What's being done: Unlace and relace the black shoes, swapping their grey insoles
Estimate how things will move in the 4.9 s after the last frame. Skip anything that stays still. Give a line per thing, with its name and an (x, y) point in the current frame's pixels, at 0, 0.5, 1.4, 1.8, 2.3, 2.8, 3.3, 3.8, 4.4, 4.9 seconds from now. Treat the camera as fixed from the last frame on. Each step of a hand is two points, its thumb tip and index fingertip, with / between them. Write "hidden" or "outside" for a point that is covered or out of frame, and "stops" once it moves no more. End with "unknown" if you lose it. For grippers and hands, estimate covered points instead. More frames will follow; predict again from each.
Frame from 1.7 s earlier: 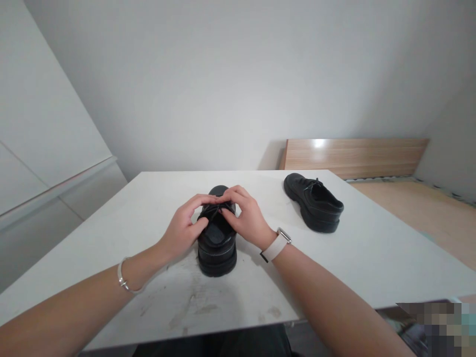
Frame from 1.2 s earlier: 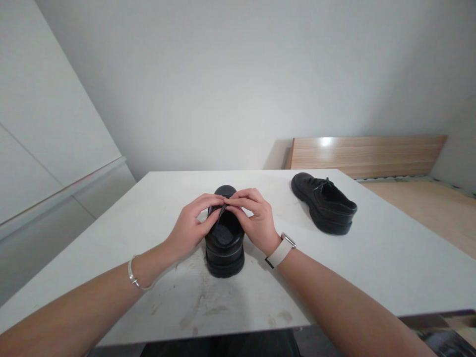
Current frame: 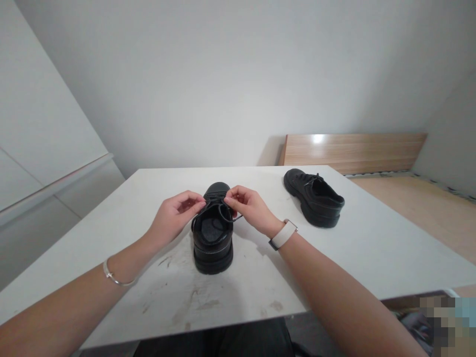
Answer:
black leather shoe: (213, 229) (199, 231) stops
black shoelace: (217, 203) (207, 204) (204, 197) (206, 197) (204, 200) (205, 200) (207, 200) (206, 198) (209, 199) (213, 197)
grey insole: (212, 229) (196, 232) stops
left hand: (207, 204)/(204, 204) (196, 197)/(193, 201) (187, 194)/(189, 191) (187, 195)/(187, 192) (196, 198)/(196, 197) (195, 197)/(195, 197) (197, 198)/(196, 196) (193, 198)/(189, 192) (182, 196)/(177, 198) (153, 185)/(174, 213)
right hand: (221, 200)/(226, 201) (210, 202)/(211, 202) (216, 192)/(218, 189) (221, 189)/(220, 189) (215, 200)/(214, 198) (217, 197)/(216, 199) (213, 196)/(217, 188) (221, 196)/(218, 190) (235, 187)/(232, 186) (245, 170)/(226, 175)

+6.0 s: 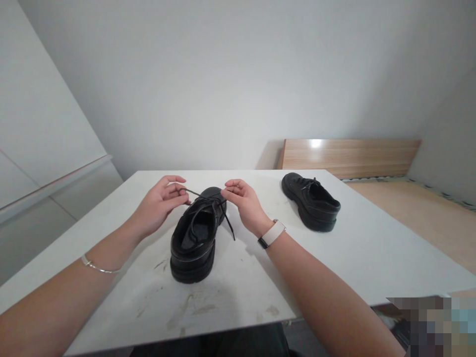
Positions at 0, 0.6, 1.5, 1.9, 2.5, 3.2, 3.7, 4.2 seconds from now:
black shoelace: (208, 201) (206, 202) (204, 215) (205, 209) (206, 203) (201, 163) (162, 209) hidden
left hand: (190, 195)/(185, 183) (182, 198)/(179, 201) (184, 185)/(185, 193) (200, 200)/(199, 201) (195, 201)/(193, 197) (136, 170)/(131, 166) (145, 159)/(141, 158) unknown
right hand: (222, 191)/(227, 186) (223, 205)/(228, 211) (228, 185)/(224, 191) (220, 198)/(217, 200) (221, 196)/(224, 197) (276, 164)/(273, 167) (211, 134)/(206, 144) (208, 207)/(205, 192)

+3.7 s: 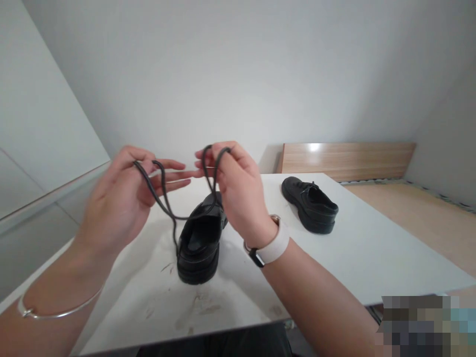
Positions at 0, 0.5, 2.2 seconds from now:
black shoelace: (178, 213) hidden (123, 249)
right hand: (218, 146)/(213, 154) (212, 211)/(209, 197) (208, 245)/(202, 245)

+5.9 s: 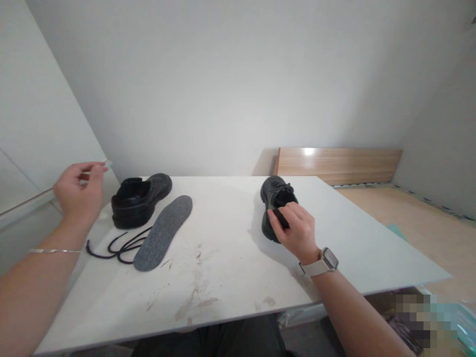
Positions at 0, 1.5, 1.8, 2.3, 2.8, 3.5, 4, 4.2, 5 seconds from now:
black leather shoe: (277, 205) (217, 229) stops
black shoelace: (283, 189) (215, 202) (222, 203) (217, 207) (216, 205) (216, 202) (215, 204) stops
left hand: (101, 169)/(104, 165) (212, 207)/(212, 203) (212, 208)/(215, 204) (206, 206)/(211, 210) (206, 206)/(207, 205) (201, 198)/(199, 198) (206, 203)/(206, 202) (207, 202)/(207, 201) (204, 203)/(204, 204)
right hand: (271, 212)/(278, 225) (219, 203)/(217, 207) (236, 195)/(234, 197) (226, 200)/(222, 202) (224, 199)/(224, 202) (232, 191)/(233, 194) (222, 201)/(221, 201) (224, 199)/(224, 202) (221, 200)/(231, 206)

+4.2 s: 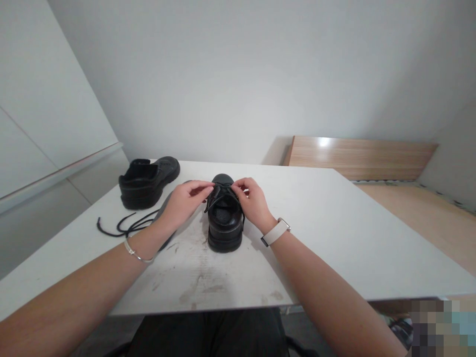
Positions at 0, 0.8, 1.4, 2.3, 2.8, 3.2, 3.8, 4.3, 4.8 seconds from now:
black shoelace: (223, 191) (223, 193) (226, 192) (228, 190) (230, 193) (230, 194) (231, 195) (238, 194) (231, 197)
left hand: (215, 189)/(215, 187) (212, 189)/(212, 190) (210, 187)/(210, 189) (211, 187)/(206, 190) (208, 185)/(205, 192) (209, 188)/(207, 193) (224, 204)/(220, 198) (218, 199)/(217, 195) (214, 187)/(215, 196)
right hand: (233, 186)/(233, 190) (230, 188)/(241, 194) (240, 183)/(248, 176) (239, 179)/(242, 184) (236, 183)/(241, 183) (241, 196)/(247, 198) (238, 186)/(242, 194) (270, 160)/(266, 194) (239, 192)/(240, 192)

